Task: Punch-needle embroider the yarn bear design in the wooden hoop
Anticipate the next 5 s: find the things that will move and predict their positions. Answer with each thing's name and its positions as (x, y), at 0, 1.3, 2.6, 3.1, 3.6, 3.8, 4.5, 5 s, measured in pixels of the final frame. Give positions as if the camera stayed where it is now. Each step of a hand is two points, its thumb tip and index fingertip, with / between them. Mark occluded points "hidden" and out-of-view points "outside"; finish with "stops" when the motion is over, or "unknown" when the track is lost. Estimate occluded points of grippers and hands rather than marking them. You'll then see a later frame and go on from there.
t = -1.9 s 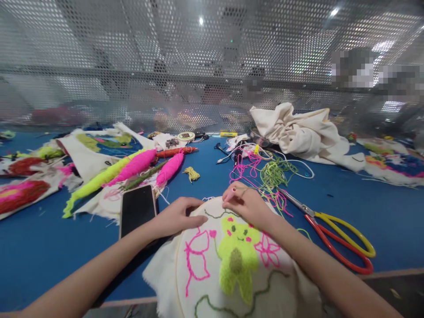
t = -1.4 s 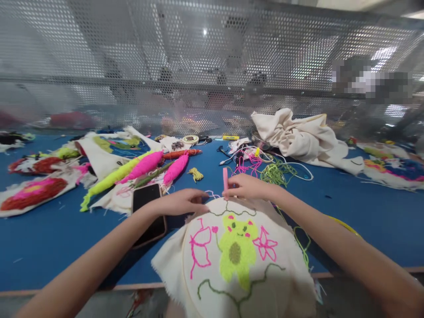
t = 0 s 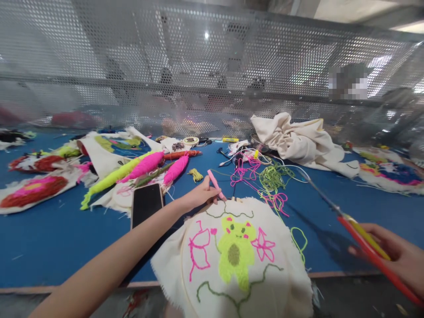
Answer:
pink punch needle: (216, 185) (212, 185) (219, 178) (232, 178) (247, 184) (246, 185) (249, 185) (248, 194)
scissors with red and yellow handles: (351, 226) (272, 229) (293, 206) (296, 204) stops
left hand: (224, 189)/(216, 186) (219, 184)/(211, 183) (222, 181)/(222, 177) (229, 192)/(230, 171) (215, 212)/(210, 208) (220, 207)/(211, 207) (225, 195)/(216, 201) (225, 195)/(217, 202)
right hand: (351, 245)/(347, 233) (285, 239)/(280, 226) (278, 190)/(280, 188) (226, 183)/(227, 188) (246, 181)/(242, 190) (245, 181)/(243, 192) (243, 188)/(241, 194) (238, 202)/(240, 201)

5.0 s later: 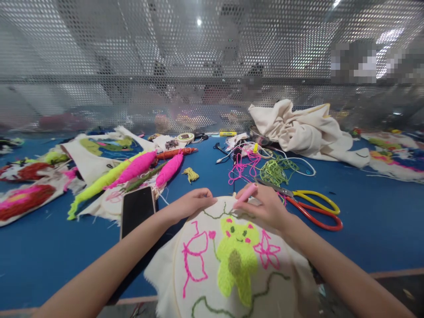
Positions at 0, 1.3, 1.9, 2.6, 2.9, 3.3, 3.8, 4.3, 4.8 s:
left hand: (221, 198)/(213, 204) (221, 198)/(212, 204) (220, 200)/(212, 205) (161, 196)/(149, 184) (156, 195)/(145, 185) (158, 193)/(140, 186) (221, 201)/(213, 209) (214, 209)/(213, 209) (218, 208)/(225, 202)
right hand: (236, 205)/(238, 204) (241, 200)/(238, 204) (238, 199)/(234, 205) (235, 205)/(234, 207) (235, 205)/(234, 208) (235, 205)/(233, 208) (233, 204)/(233, 205) (234, 208)/(232, 210) (240, 200)/(237, 203)

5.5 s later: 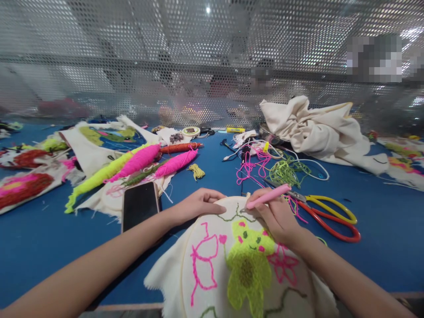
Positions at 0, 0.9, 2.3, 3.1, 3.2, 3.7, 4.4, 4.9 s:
pink punch needle: (268, 196) (268, 199) (256, 220) (264, 212) (265, 213) (266, 215) (265, 210) (264, 209)
wooden hoop with bear embroidery on white cloth: (245, 269) (245, 269) (241, 260) (246, 267) stops
left hand: (227, 211)/(234, 204) (228, 211)/(233, 206) (223, 193)/(229, 197) (226, 203)/(226, 201) (225, 197)/(225, 200) (226, 202)/(225, 200) (227, 202)/(224, 200) (225, 198)/(223, 200)
right hand: (256, 203)/(248, 206) (253, 209)/(250, 210) (240, 212)/(246, 219) (241, 211)/(247, 217) (240, 212)/(246, 217) (242, 215)/(247, 218) (241, 208)/(248, 217) (241, 207)/(249, 216)

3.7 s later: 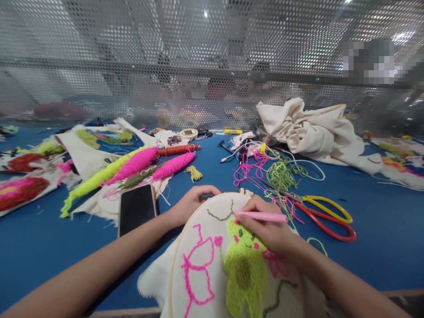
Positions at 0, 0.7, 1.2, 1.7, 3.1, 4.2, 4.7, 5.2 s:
pink punch needle: (262, 216) (261, 212) (261, 211) (259, 210) (255, 194) (262, 195) (249, 206) (262, 195)
left hand: (223, 204)/(222, 202) (224, 203)/(221, 202) (222, 199)/(220, 202) (224, 202)/(220, 202) (220, 216)/(227, 205) stops
right hand: (238, 217)/(244, 219) (238, 210)/(245, 218) (237, 209)/(246, 217) (237, 210)/(245, 218) (242, 204)/(240, 206) (246, 204)/(244, 204) (237, 211)/(237, 212) (247, 204)/(243, 205)

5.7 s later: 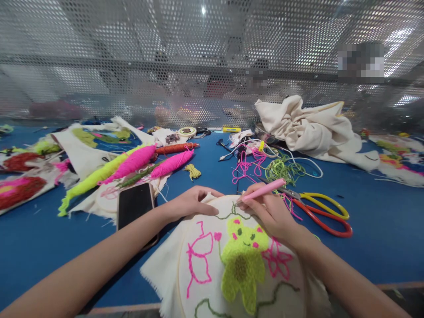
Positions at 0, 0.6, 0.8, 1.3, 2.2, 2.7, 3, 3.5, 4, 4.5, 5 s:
pink punch needle: (263, 191) (243, 192) (241, 189) (231, 184) (233, 182) (228, 174) (223, 170) (220, 171) (231, 179) (237, 200) (237, 203)
left hand: (220, 214)/(228, 200) (222, 212)/(228, 198) (223, 204)/(229, 198) (241, 188)/(234, 183) (241, 199)/(235, 196) (238, 186)/(233, 181) (237, 178)/(231, 176) (229, 171)/(227, 174) (241, 180)/(241, 186) (244, 205)/(244, 213) (243, 210)/(241, 218)
right hand: (245, 199)/(242, 200) (234, 206)/(233, 208) (237, 197)/(234, 201) (272, 200)/(283, 204) (245, 212)/(243, 206) (232, 208)/(228, 205) (233, 203)/(235, 206) (244, 202)/(245, 203) (248, 184)/(239, 197) (261, 172)/(259, 175) (281, 164)/(282, 165)

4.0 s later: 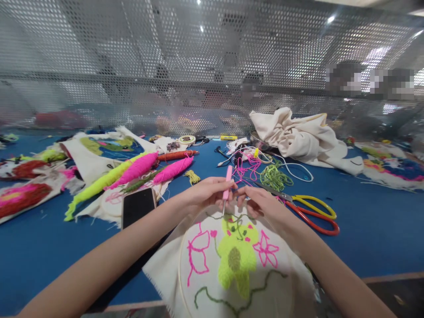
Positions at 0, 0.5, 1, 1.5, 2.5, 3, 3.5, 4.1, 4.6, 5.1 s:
pink punch needle: (228, 183) (234, 202) (233, 204) (233, 204) (236, 198) (252, 202) (244, 206) (248, 203) (243, 209) (248, 202)
left hand: (237, 183)/(237, 189) (240, 205)/(240, 214) (240, 210)/(237, 218) (240, 212)/(238, 218) (245, 205)/(238, 213) (218, 211)/(215, 205) stops
right hand: (243, 187)/(236, 199) (255, 176)/(253, 179) (273, 169)/(274, 170) (281, 168)/(281, 166) (241, 193)/(235, 192) (243, 189)/(245, 201) (239, 195)/(242, 208) (242, 193)/(244, 205) (240, 198)/(244, 211) (243, 195)/(245, 207)

